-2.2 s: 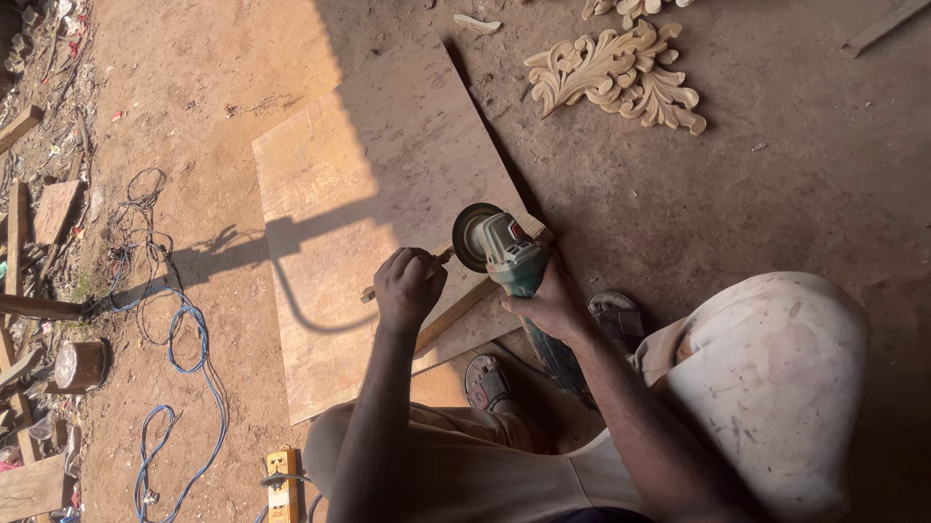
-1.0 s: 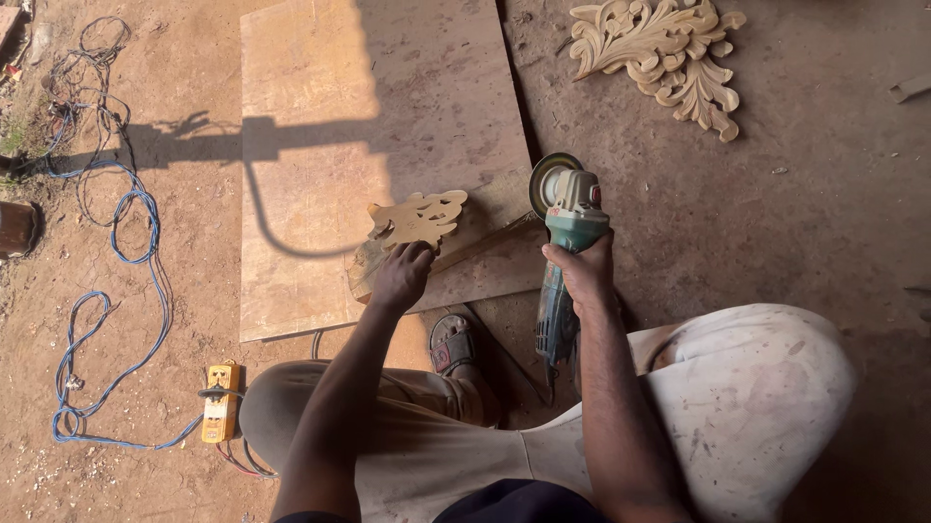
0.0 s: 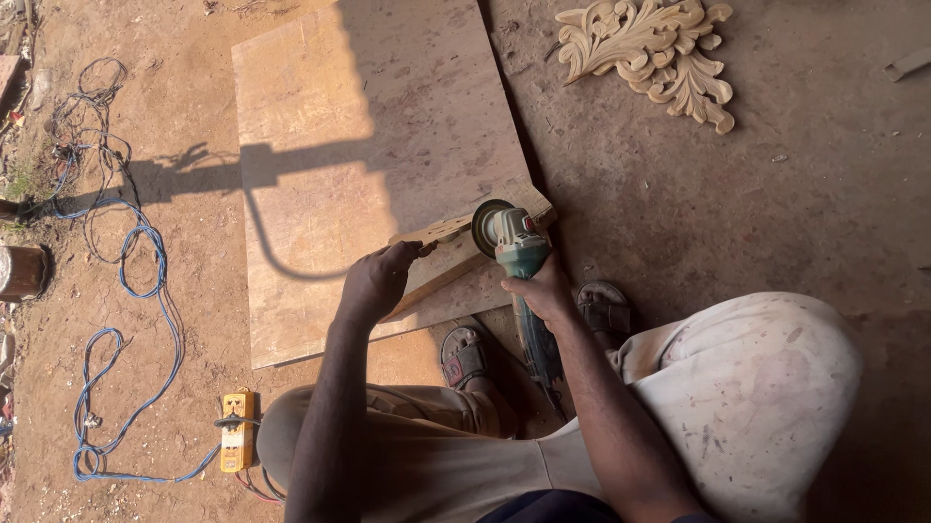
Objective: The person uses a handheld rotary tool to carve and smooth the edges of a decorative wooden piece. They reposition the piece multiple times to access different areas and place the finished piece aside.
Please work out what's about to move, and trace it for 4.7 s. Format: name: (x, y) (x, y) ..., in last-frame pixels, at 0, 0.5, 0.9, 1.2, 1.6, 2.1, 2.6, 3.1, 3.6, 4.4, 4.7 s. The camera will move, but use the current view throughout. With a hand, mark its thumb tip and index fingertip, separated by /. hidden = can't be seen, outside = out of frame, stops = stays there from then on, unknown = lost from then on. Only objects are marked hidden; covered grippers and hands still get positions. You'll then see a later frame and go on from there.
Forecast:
green angle grinder: (524, 264) (514, 264) (544, 257) (579, 246) (590, 253) (576, 246) (516, 248) (502, 250) (512, 247) stops
carved wooden leaf ornament: (433, 235) (435, 240) (430, 234) (436, 244) (439, 260) (428, 249) (385, 237) (387, 232) (391, 228) stops
left hand: (404, 262)/(419, 247) (413, 253)/(424, 244) (431, 280)/(441, 274) (471, 339)/(472, 297) (448, 268)/(462, 206) (437, 240)/(420, 220) (400, 235)/(387, 233) (400, 224)/(389, 230) stops
right hand: (505, 282)/(531, 245) (500, 286)/(534, 244) (525, 264)/(556, 240) (558, 245)/(576, 226) (568, 253)/(595, 234) (553, 248)/(573, 222) (495, 259)/(525, 220) (481, 270)/(514, 226) (489, 263)/(524, 215) (493, 261)/(528, 218) (495, 265)/(508, 222)

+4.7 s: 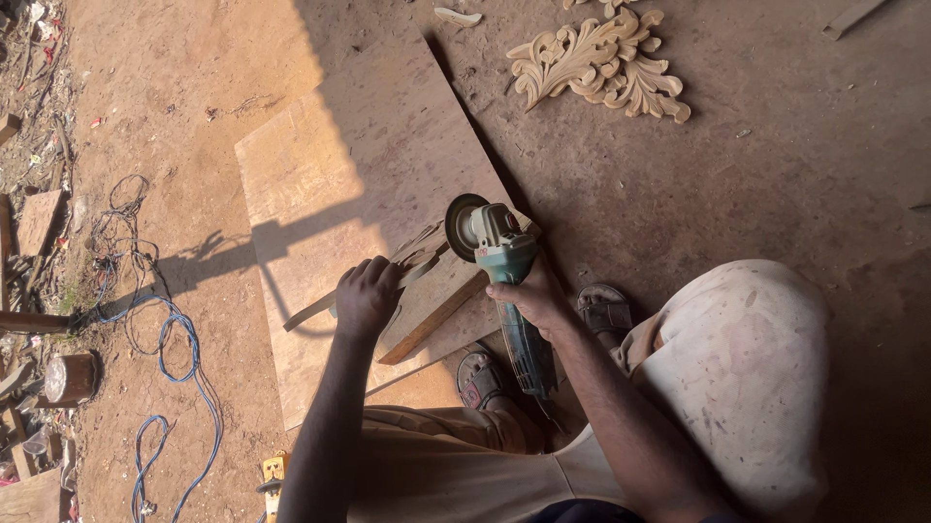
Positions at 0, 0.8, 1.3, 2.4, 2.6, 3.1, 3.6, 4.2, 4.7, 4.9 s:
green angle grinder: (509, 272) (529, 259) (522, 270) (533, 259) (543, 256) (526, 262) (541, 254) (518, 267) (536, 259) (541, 259)
left hand: (403, 269)/(395, 276) (415, 273)/(394, 274) (412, 269)/(394, 273) (398, 284)/(389, 291) (384, 289)/(370, 297) (391, 291)/(377, 296) (387, 294)/(364, 301) (390, 290)/(374, 300) (389, 295)/(368, 303) (381, 293)/(363, 297)
right hand: (491, 292)/(498, 252) (514, 283)/(548, 235) (505, 290)/(530, 241) (518, 282)/(556, 238) (526, 274)/(562, 236) (509, 286)/(546, 240) (524, 277)/(559, 236) (506, 296)/(550, 242) (523, 286)/(563, 243) (524, 283)/(566, 240)

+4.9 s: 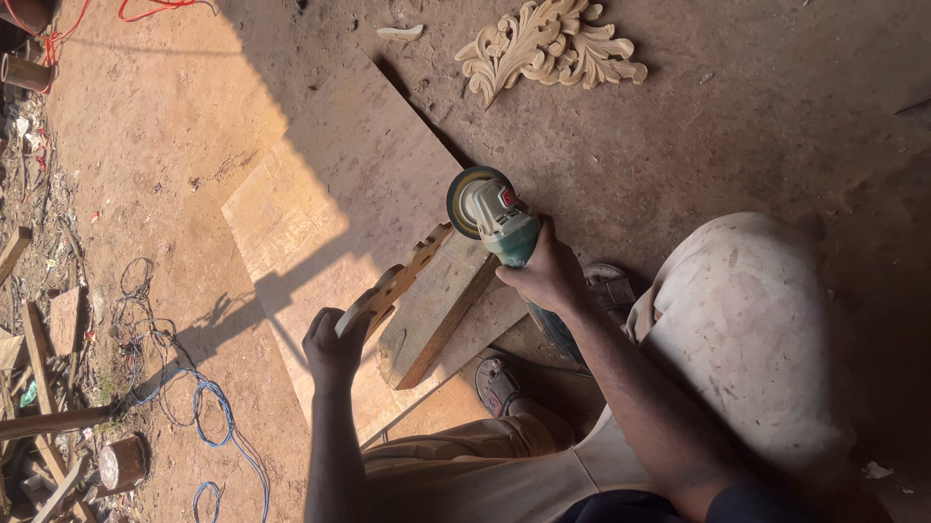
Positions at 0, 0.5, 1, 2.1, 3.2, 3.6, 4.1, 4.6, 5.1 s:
green angle grinder: (512, 243) (500, 251) (509, 243) (522, 275) (523, 283) (525, 276) (525, 271) (526, 266) (517, 254)
carved wooden leaf ornament: (387, 289) (386, 302) (388, 299) (400, 304) (404, 302) (403, 301) (388, 314) (395, 323) (417, 291)
left hand: (367, 313)/(350, 321) (382, 311)/(363, 324) (373, 320)/(361, 328) (407, 297)/(395, 294) (437, 274)/(433, 270) (435, 272)/(430, 268) (372, 315)/(371, 319) (416, 302)/(418, 306) (419, 289)/(427, 287)
right hand: (501, 271)/(533, 218) (495, 282)/(517, 226) (502, 272)/(531, 220) (517, 300)/(541, 249) (519, 308)/(542, 260) (519, 303)/(545, 252) (516, 296)/(543, 251) (517, 288)/(545, 242) (510, 279)/(541, 223)

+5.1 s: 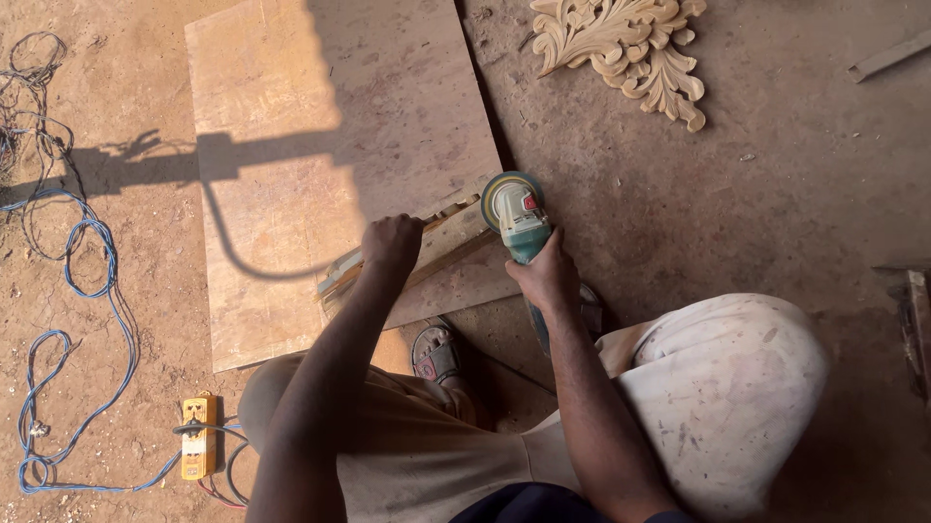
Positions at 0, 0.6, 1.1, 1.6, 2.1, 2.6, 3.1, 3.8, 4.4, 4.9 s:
green angle grinder: (527, 244) (534, 234) (544, 233) (543, 233) (552, 238) (547, 236) (577, 234) (570, 246) (536, 251) (535, 255)
carved wooden leaf ornament: (404, 237) (410, 223) (410, 214) (416, 213) (412, 203) (403, 193) (396, 244) (376, 266) (357, 248) (352, 227)
left hand: (408, 236)/(415, 237) (419, 223)/(423, 225) (393, 224)/(398, 220) (403, 225)/(405, 217) (398, 225)/(401, 209) (380, 222)/(391, 207) (431, 298)/(424, 273) (428, 257)/(408, 241) (394, 234)/(388, 228) (378, 228)/(371, 229)
right hand: (510, 266)/(562, 224) (519, 259)/(570, 213) (522, 254)/(566, 208) (522, 257)/(566, 210) (531, 255)/(551, 214) (528, 251)/(545, 205) (557, 237)/(579, 210) (550, 253)/(574, 224) (517, 264)/(544, 219) (522, 269)/(519, 248)

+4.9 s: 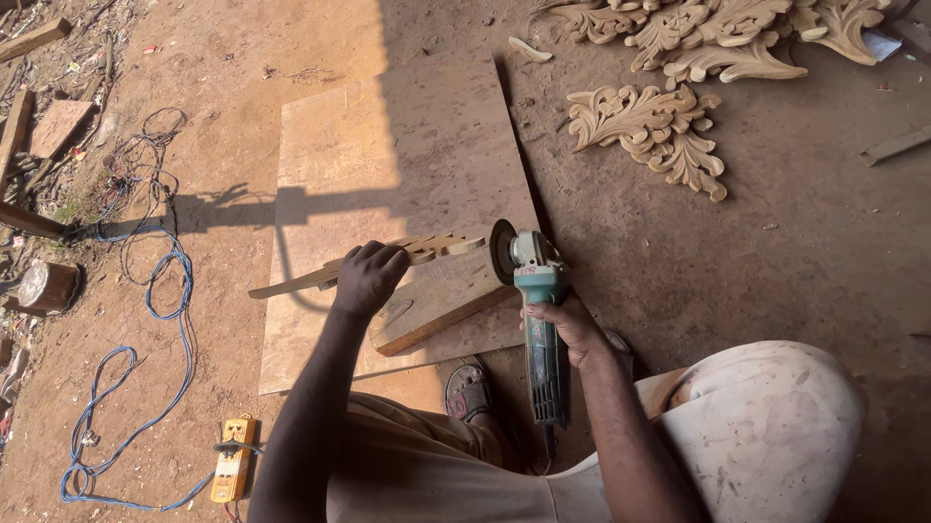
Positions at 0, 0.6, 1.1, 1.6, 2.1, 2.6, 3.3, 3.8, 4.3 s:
carved wooden leaf ornament: (386, 257) (379, 253) (372, 269) (374, 281) (374, 289) (409, 306) (410, 309) (399, 307) (390, 304)
left hand: (407, 261)/(401, 261) (403, 260)/(404, 258) (418, 265)/(419, 258) (420, 269)/(425, 258) (434, 282)/(438, 265) (465, 298)/(467, 293) (471, 305)/(472, 294) (452, 295)/(454, 289) (443, 294)/(450, 279)
right hand: (529, 309)/(528, 293) (528, 311)/(529, 297) (520, 316)/(551, 273) (524, 309)/(555, 272) (527, 309)/(541, 281) (525, 331)/(561, 287) (523, 338)/(562, 289) (541, 323)/(579, 290) (527, 328)/(563, 289)

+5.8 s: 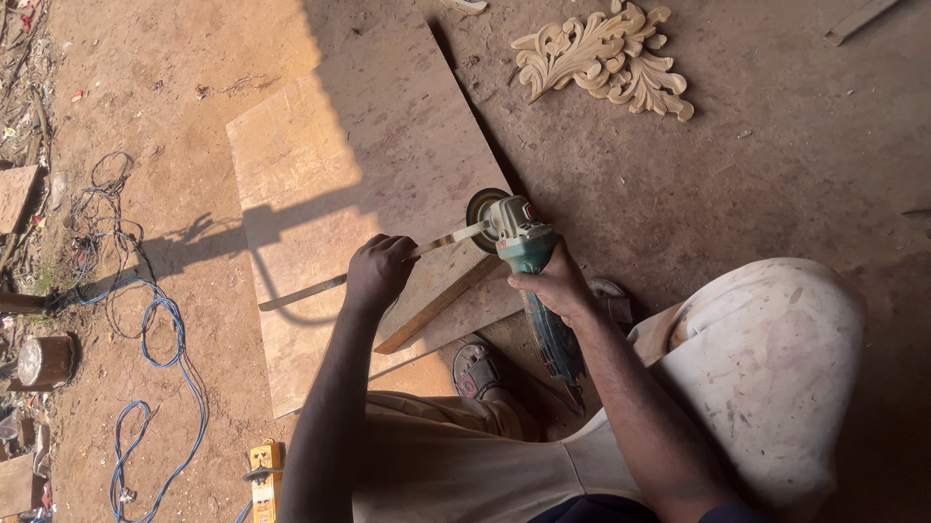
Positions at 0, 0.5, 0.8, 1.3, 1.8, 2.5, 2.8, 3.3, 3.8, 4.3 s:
green angle grinder: (528, 261) (538, 258) (543, 252) (558, 244) (561, 243) (530, 266) (532, 264) (537, 266) (533, 268) (537, 275)
carved wooden leaf ornament: (396, 260) (407, 248) (411, 249) (418, 260) (422, 270) (419, 262) (423, 252) (431, 235) (437, 226) (419, 236)
left hand: (417, 253)/(411, 251) (407, 250)/(399, 241) (402, 248)/(389, 250) (410, 268)/(390, 257) (386, 304)/(375, 305) (425, 269)/(423, 266) (444, 261)/(441, 254) (461, 252)/(460, 238) (469, 248)/(467, 235) (448, 246)/(444, 241)
right hand: (515, 282)/(538, 236) (520, 274)/(550, 234) (523, 267)/(548, 229) (535, 257)/(555, 221) (539, 254)/(562, 214) (516, 289)/(553, 244) (523, 287)/(555, 247) (525, 287)/(557, 252) (523, 289)/(555, 255) (523, 290)/(553, 264)

